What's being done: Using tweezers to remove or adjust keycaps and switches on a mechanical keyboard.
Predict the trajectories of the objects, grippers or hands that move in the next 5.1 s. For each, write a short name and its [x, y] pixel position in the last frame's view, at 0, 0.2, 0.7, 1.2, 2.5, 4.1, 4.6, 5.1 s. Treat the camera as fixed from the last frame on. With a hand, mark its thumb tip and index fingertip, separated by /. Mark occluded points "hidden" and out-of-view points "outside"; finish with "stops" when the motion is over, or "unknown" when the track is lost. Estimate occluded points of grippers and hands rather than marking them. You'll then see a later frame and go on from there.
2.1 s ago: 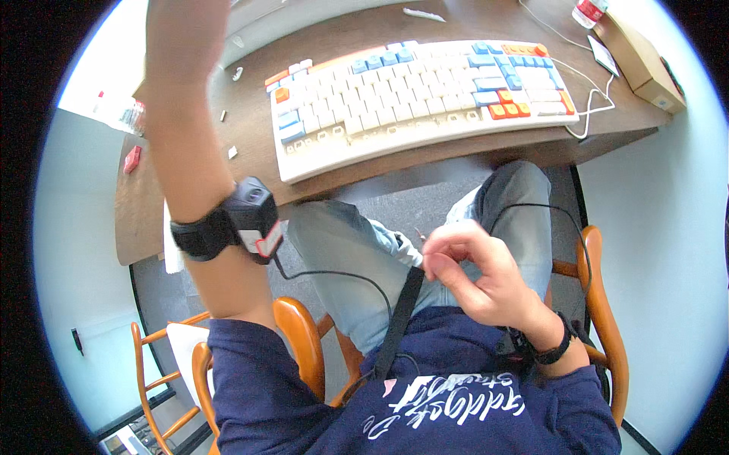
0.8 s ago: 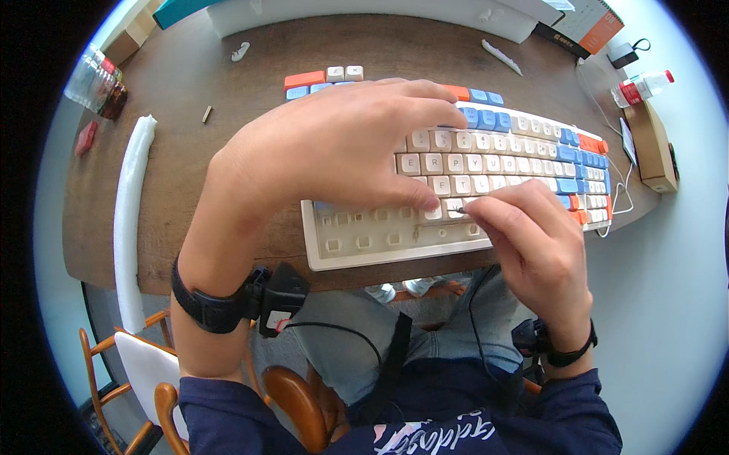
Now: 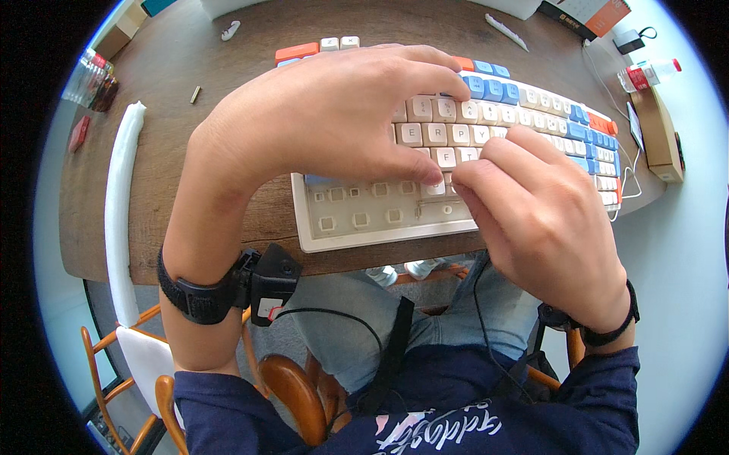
metal tweezers: [452, 184] [454, 184] [460, 184] [460, 192] [489, 215] [491, 212] [500, 211] [494, 190]
white B keycap: [433, 189] [433, 189] [437, 189] [430, 185] hidden [361, 50] [370, 44] [370, 44]
orange spacebar keycap: [460, 63] [460, 63] [460, 63] [460, 63] [405, 64] [418, 66] [419, 60] [419, 60]
left hand: [417, 161]/[454, 90] [417, 161]/[452, 91] [421, 170]/[456, 110] [415, 192]/[437, 166] [371, 50]/[371, 37] [386, 69]/[385, 56] [365, 22]/[366, 16] [445, 201]/[464, 168]
right hand: [471, 192]/[470, 183] [474, 190]/[477, 183] [479, 199]/[488, 196] [478, 205]/[486, 197] [489, 222]/[503, 211] [489, 218]/[504, 210] [499, 216]/[513, 207] [506, 199]/[513, 186]

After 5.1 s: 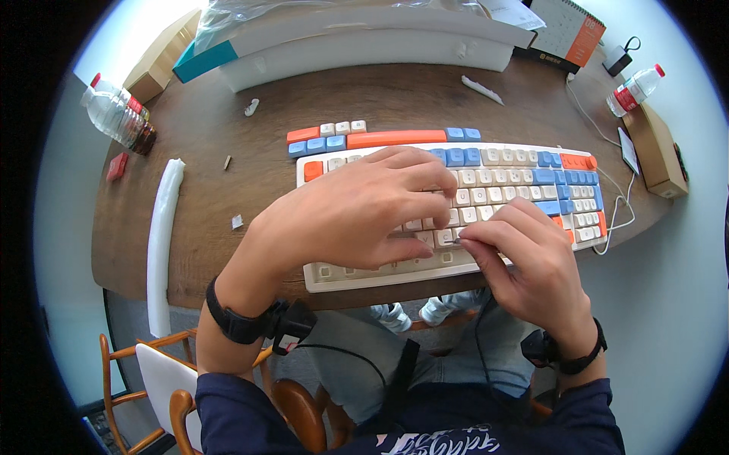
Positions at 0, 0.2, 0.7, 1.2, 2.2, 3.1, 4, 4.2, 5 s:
metal tweezers: [458, 241] [451, 235] [448, 235] [448, 235] [449, 235] [451, 238] hidden hidden [515, 232]
left hand: [424, 252]/[436, 224] [423, 246]/[439, 207] [422, 240]/[437, 201] [421, 240]/[434, 204] [425, 251]/[440, 230] [427, 250]/[427, 233] [420, 249]/[431, 231] stops
right hand: [469, 248]/[473, 236] [464, 243]/[469, 235] [461, 241]/[464, 236] [473, 252]/[465, 239] [466, 244]/[470, 239] [477, 251]/[482, 244] [472, 247]/[466, 242] [470, 246]/[466, 240] [507, 243]/[512, 230]

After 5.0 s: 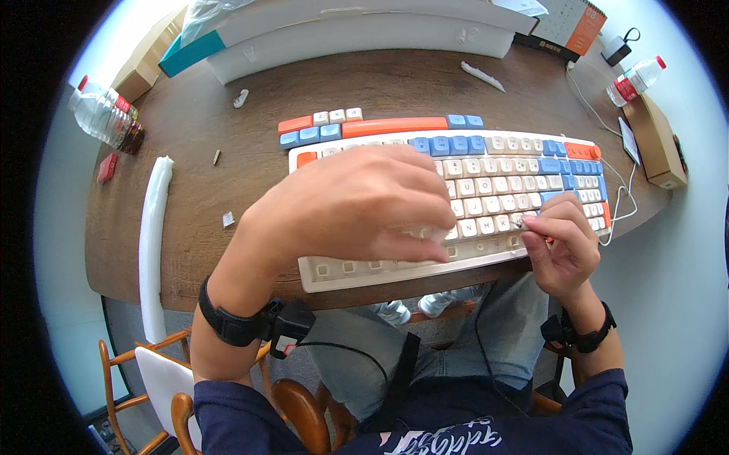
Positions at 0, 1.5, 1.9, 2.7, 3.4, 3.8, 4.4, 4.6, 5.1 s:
metal tweezers: [519, 224] [488, 238] [487, 236] [486, 233] [489, 232] [491, 231] [478, 227] [473, 228] [469, 226]
white V keycap: [433, 233] [375, 112] stops
left hand: [432, 248]/[436, 225] [371, 110]/[374, 102] [368, 107]/[373, 103] [378, 128]/[376, 104] [376, 129]/[376, 106] [389, 114]/[390, 90] [439, 233]/[464, 195] [439, 231]/[462, 193] [437, 246]/[456, 222]
right hand: [511, 236]/[517, 222] [492, 243]/[497, 232] [493, 242]/[497, 231] [493, 241]/[497, 230] [491, 239]/[498, 228] [494, 238]/[500, 225] [496, 236]/[492, 221] [496, 236]/[488, 221] [495, 241]/[484, 220]

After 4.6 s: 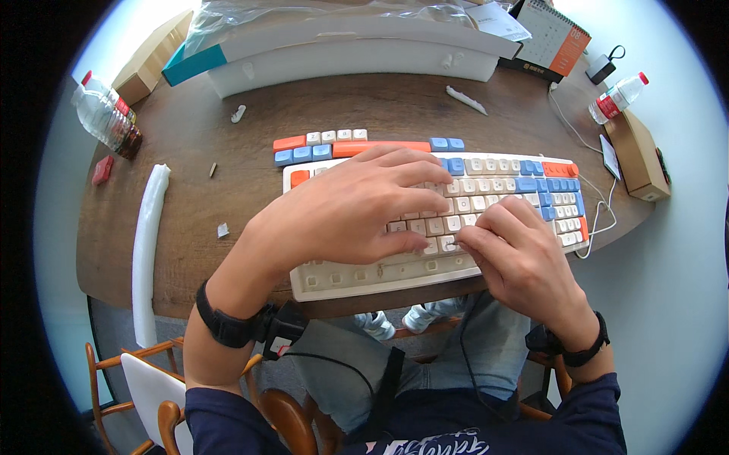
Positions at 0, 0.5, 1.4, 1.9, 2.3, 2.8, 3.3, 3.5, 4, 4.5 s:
white C keycap: [429, 246] [430, 245] [429, 246] [429, 245] [431, 246] [383, 110] [373, 124] [377, 129] stops
left hand: [422, 246]/[444, 210] [420, 260]/[438, 237] [416, 258]/[436, 238] [419, 256]/[439, 238] [422, 259]/[436, 240] [382, 129]/[391, 106] [371, 132]/[370, 121] [373, 132]/[369, 123] [370, 134]/[371, 127] [371, 127]/[376, 116]
right hand: [476, 250]/[468, 236] [474, 254]/[464, 235] [467, 257]/[462, 243] [461, 255]/[463, 248] [460, 251]/[461, 242] [457, 255]/[455, 244] [455, 259]/[454, 244] [455, 256]/[456, 241] [455, 254]/[457, 239] [468, 246]/[472, 235]

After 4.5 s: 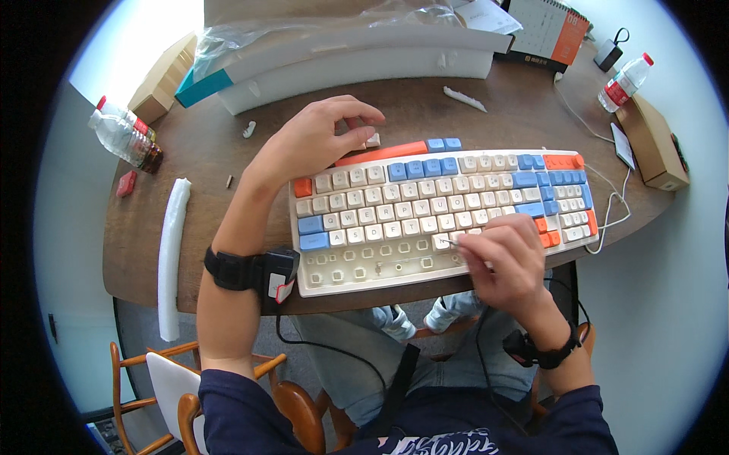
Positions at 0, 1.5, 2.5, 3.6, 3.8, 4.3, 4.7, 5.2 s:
metal tweezers: [451, 242] [480, 179] [479, 178] [443, 127] [438, 130] [440, 136] [439, 137] [440, 142]
mechanical keyboard: [449, 216] [444, 233] [431, 237] stops
left hand: [369, 136]/[376, 126] [370, 168]/[377, 138] [376, 164]/[382, 146] [341, 178]/[339, 138] [342, 175]/[340, 140] [342, 171]/[339, 141] [343, 171]/[341, 144] [343, 176]/[342, 147]
right hand: [466, 246]/[467, 236] [492, 179]/[492, 178] [490, 179]/[489, 177] [444, 166]/[433, 133] [440, 165]/[429, 139] [439, 161]/[431, 145] [437, 163]/[430, 149] [437, 166]/[432, 152]

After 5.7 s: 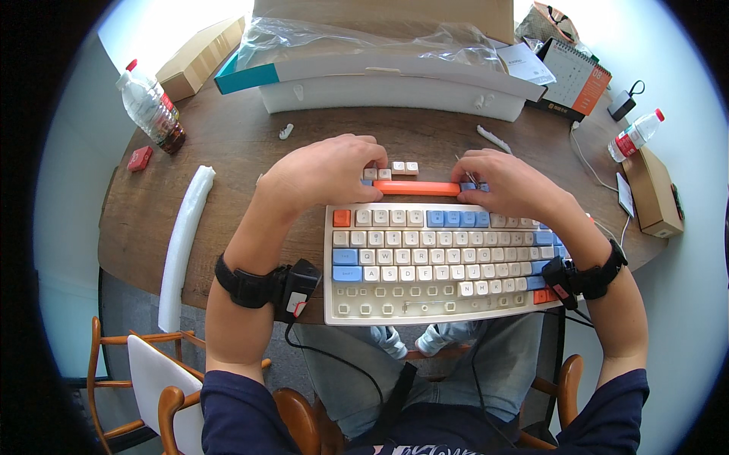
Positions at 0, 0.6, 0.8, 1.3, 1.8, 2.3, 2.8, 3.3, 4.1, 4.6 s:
metal tweezers: [469, 175] [466, 129] [514, 142] [555, 182] [507, 176] [516, 179] [521, 288] [490, 287] [483, 286] hidden
left hand: [376, 194]/[376, 167] [404, 197]/[412, 159] [406, 197]/[419, 164] [403, 194]/[418, 165] [400, 194]/[414, 164] [402, 196]/[416, 167] [460, 274]/[479, 253] [458, 286]/[485, 251] [462, 279]/[489, 245] [462, 279]/[487, 244]
right hand: [465, 199]/[460, 184] [460, 164]/[457, 156] [519, 135]/[508, 129] [559, 174]/[539, 173] [492, 194]/[484, 174] [496, 192]/[496, 179] [524, 297]/[537, 292] [503, 301]/[502, 290] [499, 293]/[498, 285] [497, 305]/[499, 294]

